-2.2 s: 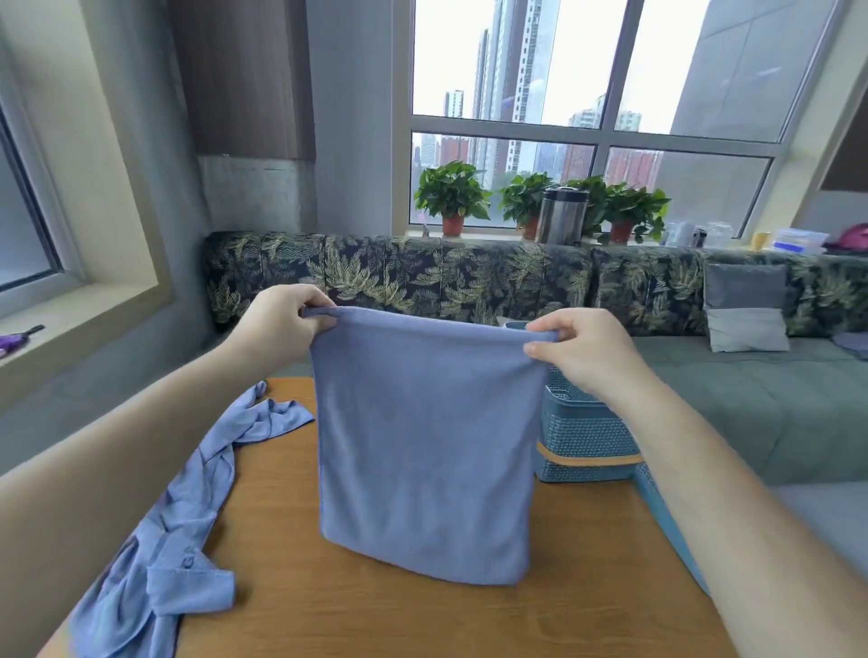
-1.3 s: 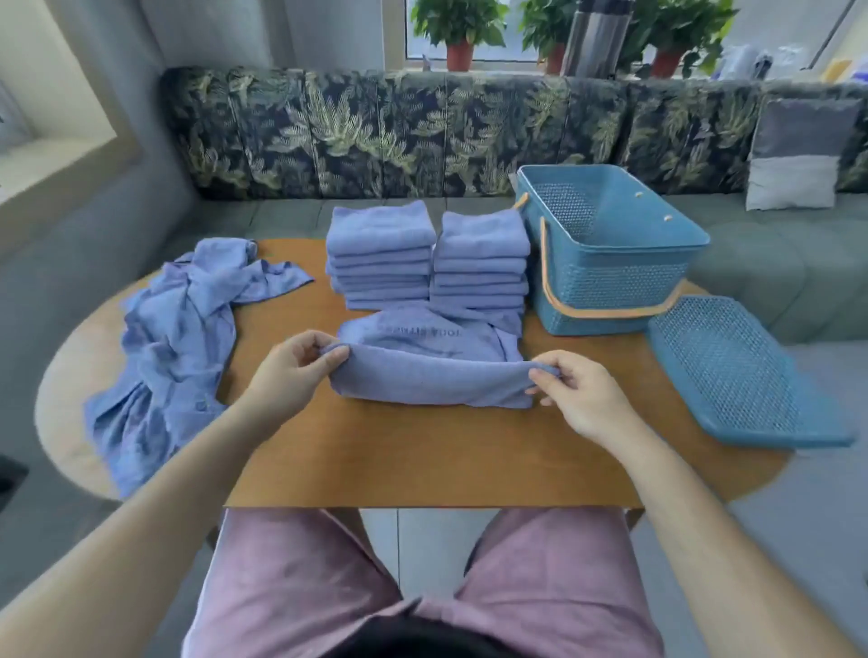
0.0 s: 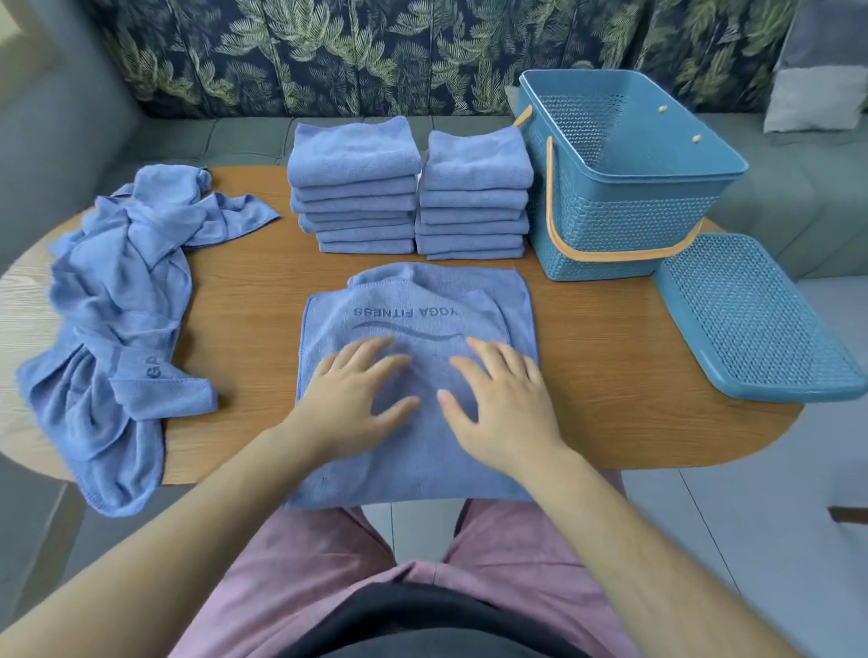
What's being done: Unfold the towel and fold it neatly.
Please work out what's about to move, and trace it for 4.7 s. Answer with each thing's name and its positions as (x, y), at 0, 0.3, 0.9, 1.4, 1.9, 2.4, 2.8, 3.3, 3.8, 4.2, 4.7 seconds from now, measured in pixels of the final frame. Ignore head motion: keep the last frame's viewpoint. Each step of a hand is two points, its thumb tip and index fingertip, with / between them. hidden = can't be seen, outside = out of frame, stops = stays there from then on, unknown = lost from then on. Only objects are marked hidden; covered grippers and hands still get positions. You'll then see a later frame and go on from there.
blue towel: (418, 387) (415, 401) (408, 395) (410, 396) (416, 394) (420, 393) (420, 388) (418, 384) (422, 381) (411, 299) (405, 172)
left hand: (415, 403)/(409, 357) (418, 373)/(413, 329) (358, 299)/(346, 291) (345, 316)/(332, 315) (340, 283)/(335, 290) (347, 276)/(342, 275) (343, 276)/(340, 273) (335, 263)/(333, 269) (321, 260)/(326, 264) (272, 134)/(273, 147) (217, 82)/(220, 106)
right hand: (446, 394)/(457, 362) (431, 385)/(438, 341) (465, 301)/(457, 306) (495, 289)/(495, 289) (509, 287)/(508, 286) (508, 283)/(512, 280) (512, 275)/(510, 274) (509, 282)/(510, 282) (514, 276)/(513, 267) (539, 162)/(539, 162) (568, 144)/(562, 134)

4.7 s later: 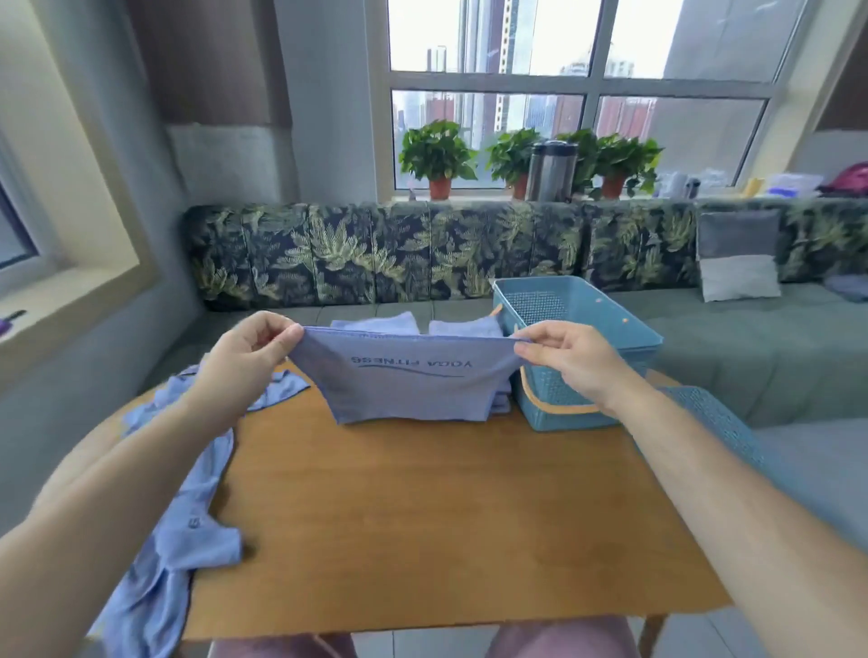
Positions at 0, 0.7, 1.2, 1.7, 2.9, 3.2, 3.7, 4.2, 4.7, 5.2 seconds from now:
blue towel: (410, 373) (417, 516) (415, 506) (414, 507) (411, 534) (414, 535) (417, 510) (414, 549) (414, 528) (414, 522)
left hand: (298, 328)/(297, 341) (315, 486)/(315, 501) (336, 443)/(333, 450) (386, 462)/(380, 445) (388, 503)/(384, 500) (400, 520)/(397, 502) (397, 628)/(398, 576) (373, 613)/(380, 599) (373, 485)/(378, 484) (396, 510)/(400, 488)
right hand: (516, 352)/(510, 346) (511, 494)/(510, 497) (484, 448)/(486, 454) (441, 450)/(442, 433) (434, 504)/(423, 486) (424, 512)/(418, 492) (435, 643)/(431, 571) (465, 610)/(458, 562) (454, 509)/(445, 495) (426, 516)/(428, 477)

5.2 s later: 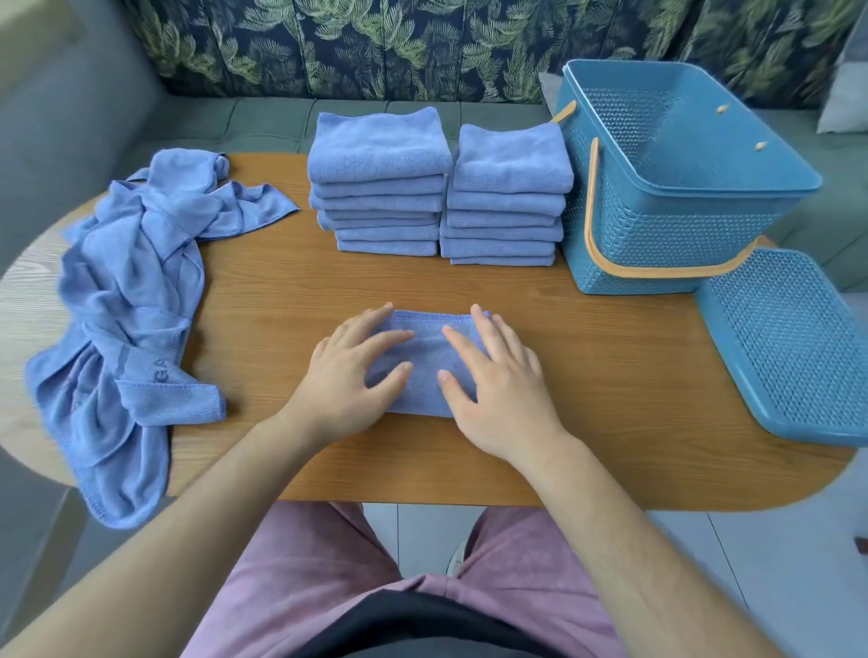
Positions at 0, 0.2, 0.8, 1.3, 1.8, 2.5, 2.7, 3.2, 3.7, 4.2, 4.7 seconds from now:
blue towel: (426, 364) (428, 365) (440, 346) (509, 118) (511, 139) (522, 147) stops
blue towel: (132, 301) (132, 301) (132, 301) (132, 301) (132, 301) (132, 301) (132, 301) (161, 310) (158, 322) (215, 312) (286, 368)
left hand: (407, 366)/(412, 336) (406, 381)/(413, 340) (388, 344)/(394, 318) (465, 111)/(467, 86) (498, 166)/(481, 165) (297, 199)/(307, 184) (149, 270)/(155, 255) (113, 300)/(121, 307) (97, 304)/(111, 298) (251, 347)/(261, 342) (247, 353)/(234, 370)
right hand: (444, 373)/(449, 326) (453, 375)/(463, 332) (501, 353)/(485, 320) (580, 124)/(567, 112) (516, 162)/(522, 140) (340, 212)/(339, 192) (225, 268)/(227, 240) (177, 300)/(178, 292) (171, 291)/(169, 297) (274, 312)/(285, 327) (315, 341)/(332, 333)

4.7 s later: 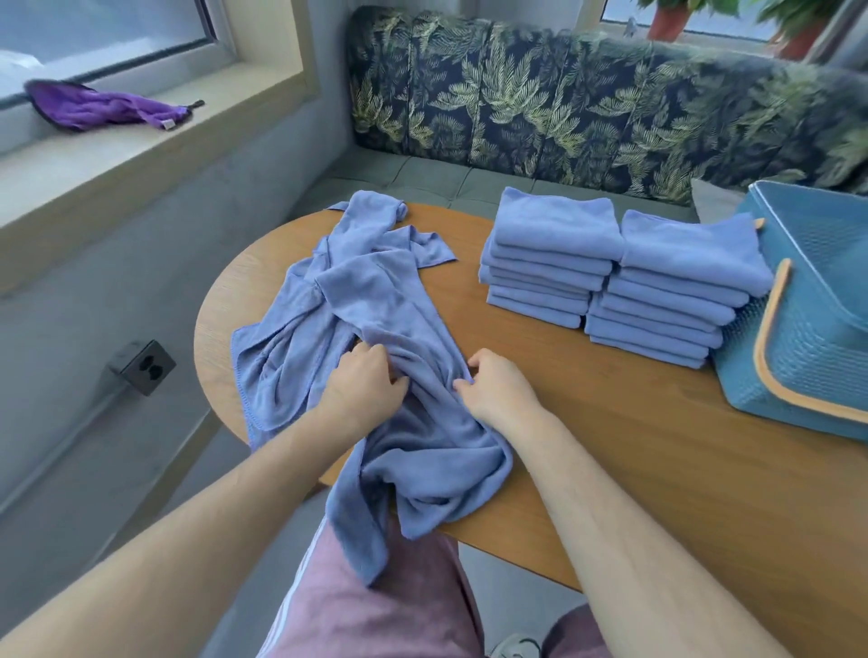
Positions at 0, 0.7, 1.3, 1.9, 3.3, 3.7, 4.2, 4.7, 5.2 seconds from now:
blue towel: (414, 393) (458, 398) (471, 393) (481, 369) (586, 341) (624, 232) (558, 390) (550, 435) (539, 443)
left hand: (398, 372)/(386, 383) (470, 373)/(455, 353) (471, 363)/(464, 374) (436, 268)/(420, 287) (477, 118)/(499, 90) (499, 65)/(501, 69) (448, 376)/(445, 384) (455, 433)/(417, 470) (488, 516)/(493, 446)
right hand: (455, 378)/(469, 375) (530, 349)/(534, 346) (518, 345)/(541, 311) (619, 281)/(626, 319) outside outside (684, 460)/(682, 468) (670, 537)/(677, 579) (580, 528)/(589, 468)

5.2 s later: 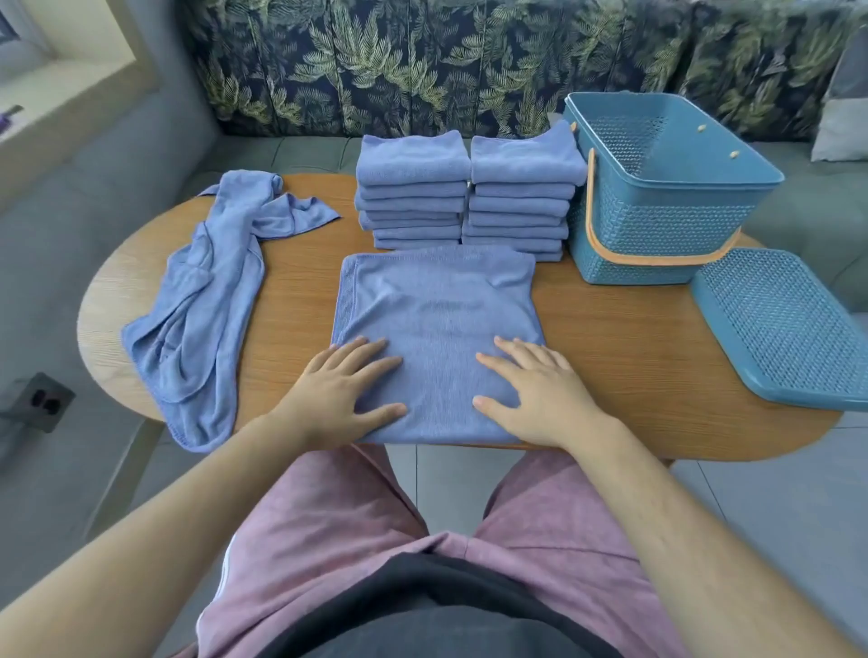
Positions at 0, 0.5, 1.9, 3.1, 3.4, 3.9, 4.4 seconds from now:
blue towel: (437, 345) (438, 375) (435, 377) (439, 356) (435, 289) (445, 171) (448, 348)
left hand: (400, 408)/(398, 357) (421, 362)/(419, 326) (348, 269)/(348, 271) (339, 235)/(340, 231) (326, 159)/(324, 164) (302, 137)/(300, 141) (339, 343)/(335, 349)
right hand: (478, 396)/(481, 352) (455, 366)/(459, 330) (504, 270)/(512, 276) (537, 239)/(535, 235) (556, 169)/(552, 163) (597, 140)/(592, 135) (580, 367)/(575, 365)

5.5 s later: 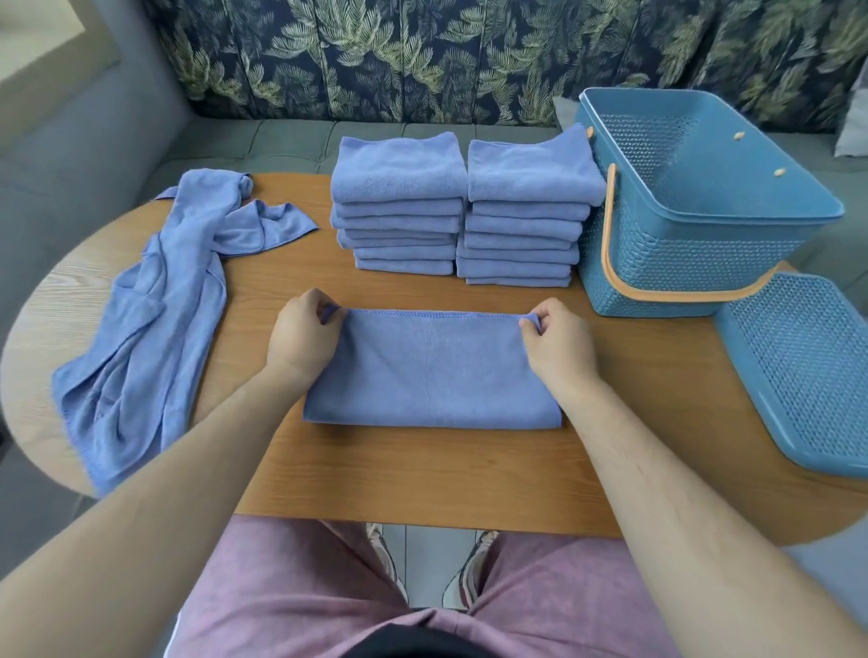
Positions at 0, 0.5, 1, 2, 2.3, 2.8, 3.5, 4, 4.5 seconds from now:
blue towel: (433, 368) (429, 366) (431, 371) (447, 398) (449, 396) (449, 449) (452, 384) stops
left hand: (336, 307)/(332, 314) (409, 346)/(402, 315) (390, 339)/(394, 301) (405, 391)/(410, 345) (420, 503)/(442, 427) (373, 532)/(412, 516) (426, 361)/(424, 344) (454, 375)/(456, 335) (418, 395)/(412, 360)
right hand: (527, 320)/(531, 321) (451, 345)/(458, 311) (473, 350)/(477, 325) (484, 390)/(484, 350) (461, 505)/(458, 427) (533, 546)/(485, 512) (504, 360)/(493, 349) (466, 372)/(463, 335) (488, 402)/(503, 366)

